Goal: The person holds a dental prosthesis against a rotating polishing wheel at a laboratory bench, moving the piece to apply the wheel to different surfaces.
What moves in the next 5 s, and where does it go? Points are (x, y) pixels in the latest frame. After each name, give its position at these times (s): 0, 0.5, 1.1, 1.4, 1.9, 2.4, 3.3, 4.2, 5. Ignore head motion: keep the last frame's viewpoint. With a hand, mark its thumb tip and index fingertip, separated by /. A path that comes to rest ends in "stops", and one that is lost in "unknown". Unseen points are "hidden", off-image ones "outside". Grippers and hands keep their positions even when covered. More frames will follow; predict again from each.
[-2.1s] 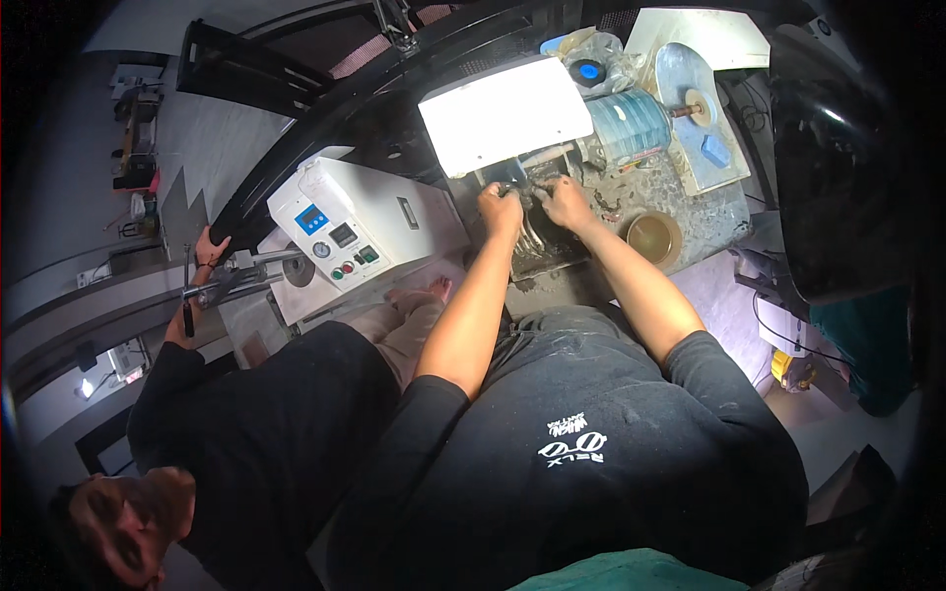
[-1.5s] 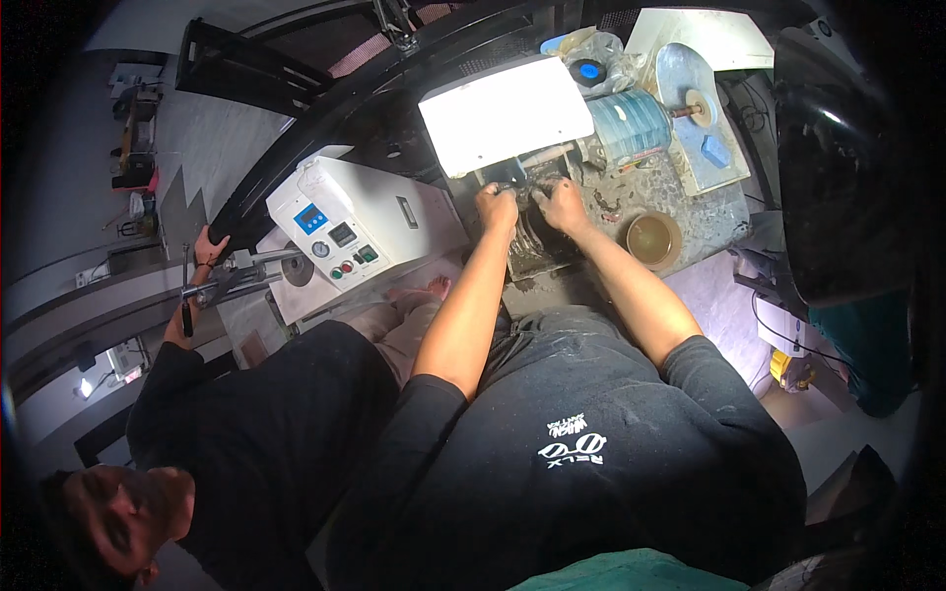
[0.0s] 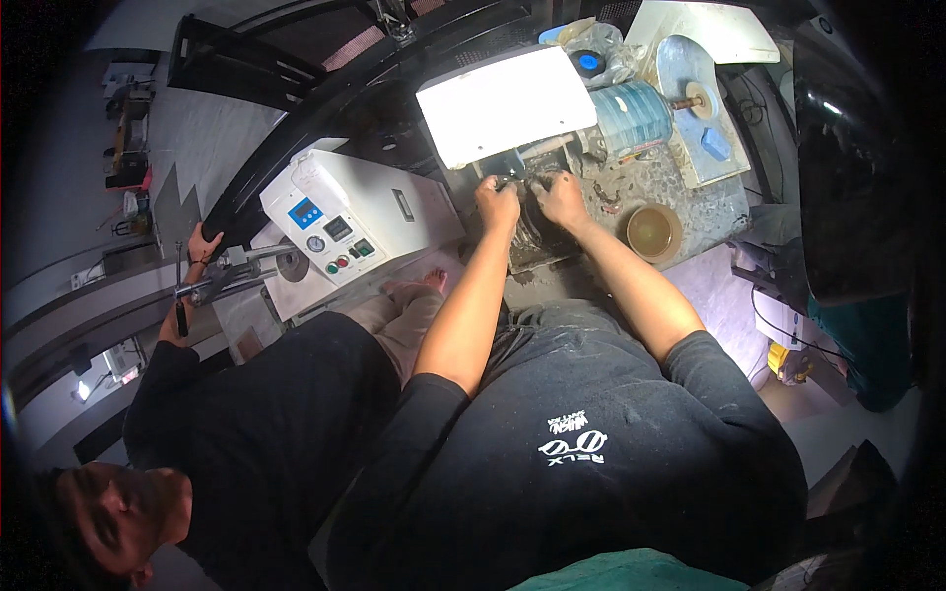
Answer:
pink dental prosthesis: (516, 180) (515, 183) (515, 178) (513, 181) (507, 196) (511, 193) (538, 215) (510, 217) (523, 203)
left hand: (510, 183)/(507, 180) (506, 183)/(504, 181) (509, 181)/(507, 178) (508, 182)/(507, 180) (508, 202)/(503, 199) (504, 198)/(507, 189) (529, 223)/(527, 213) (505, 206)/(513, 200) (514, 206)/(511, 190)
right hand: (534, 184)/(537, 175) (534, 184)/(539, 176) (534, 181)/(537, 174) (533, 185)/(538, 177) (522, 215)/(528, 180) (540, 260)/(550, 251) (541, 250)/(548, 240) (542, 206)/(541, 183) (538, 194)/(542, 190)

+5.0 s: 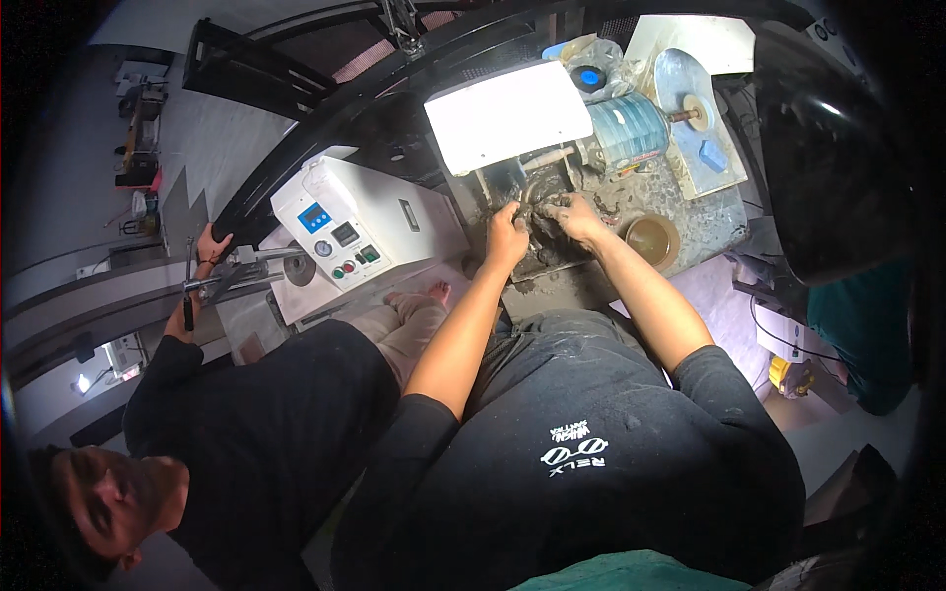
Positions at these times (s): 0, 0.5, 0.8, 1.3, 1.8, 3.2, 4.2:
pink dental prosthesis: (528, 213) (528, 201) (529, 195) (527, 198) (523, 209) (510, 203) (523, 199)
right hand: (542, 204)/(546, 201) (542, 195)/(544, 192) (538, 190)/(537, 188) (534, 191)/(534, 190) (542, 205)/(534, 195) (541, 261)/(540, 254) (535, 194)/(537, 191)

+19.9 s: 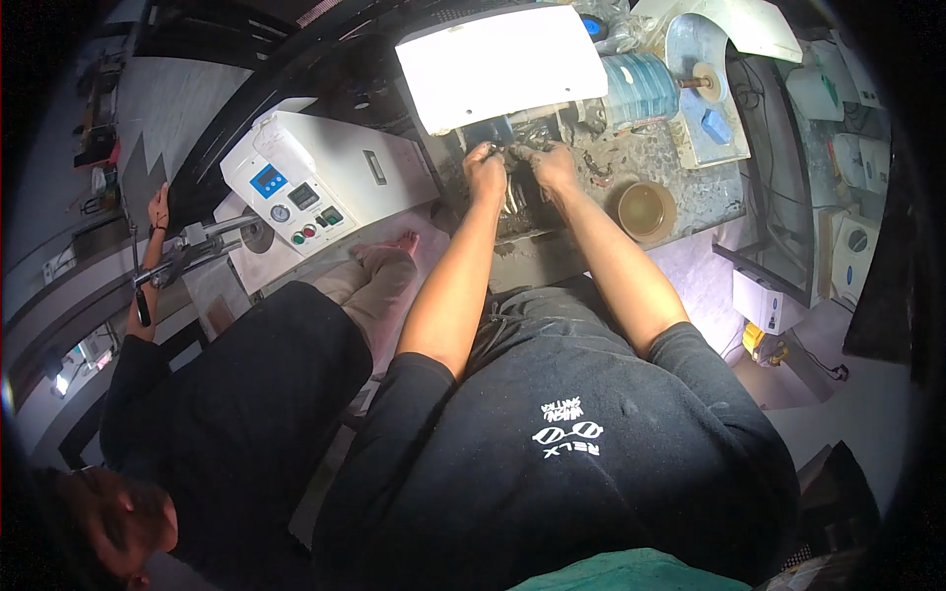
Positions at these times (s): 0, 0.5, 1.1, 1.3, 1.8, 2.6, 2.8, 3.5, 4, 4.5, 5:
pink dental prosthesis: (506, 149) (501, 151) (497, 150) (503, 149) (505, 147) (501, 150) (502, 150) (500, 149) (502, 176) (529, 215) (528, 213)
left hand: (494, 153)/(488, 142) (497, 156)/(499, 146) (486, 152)/(490, 144) (495, 155)/(498, 144) (493, 149)/(497, 141) (490, 157)/(492, 144) (496, 157)/(497, 143) (489, 154)/(483, 142) (490, 186)/(499, 168) (524, 222)/(529, 205) (527, 216)/(531, 204)
right hand: (514, 146)/(516, 143) (515, 147)/(516, 144) (509, 148)/(510, 145) (514, 148)/(515, 144) (515, 145)/(517, 143) (511, 148)/(513, 145) (515, 148)/(518, 144) (510, 149)/(514, 147) (509, 178)/(519, 139) (495, 205)/(502, 171) (504, 221)/(513, 202)

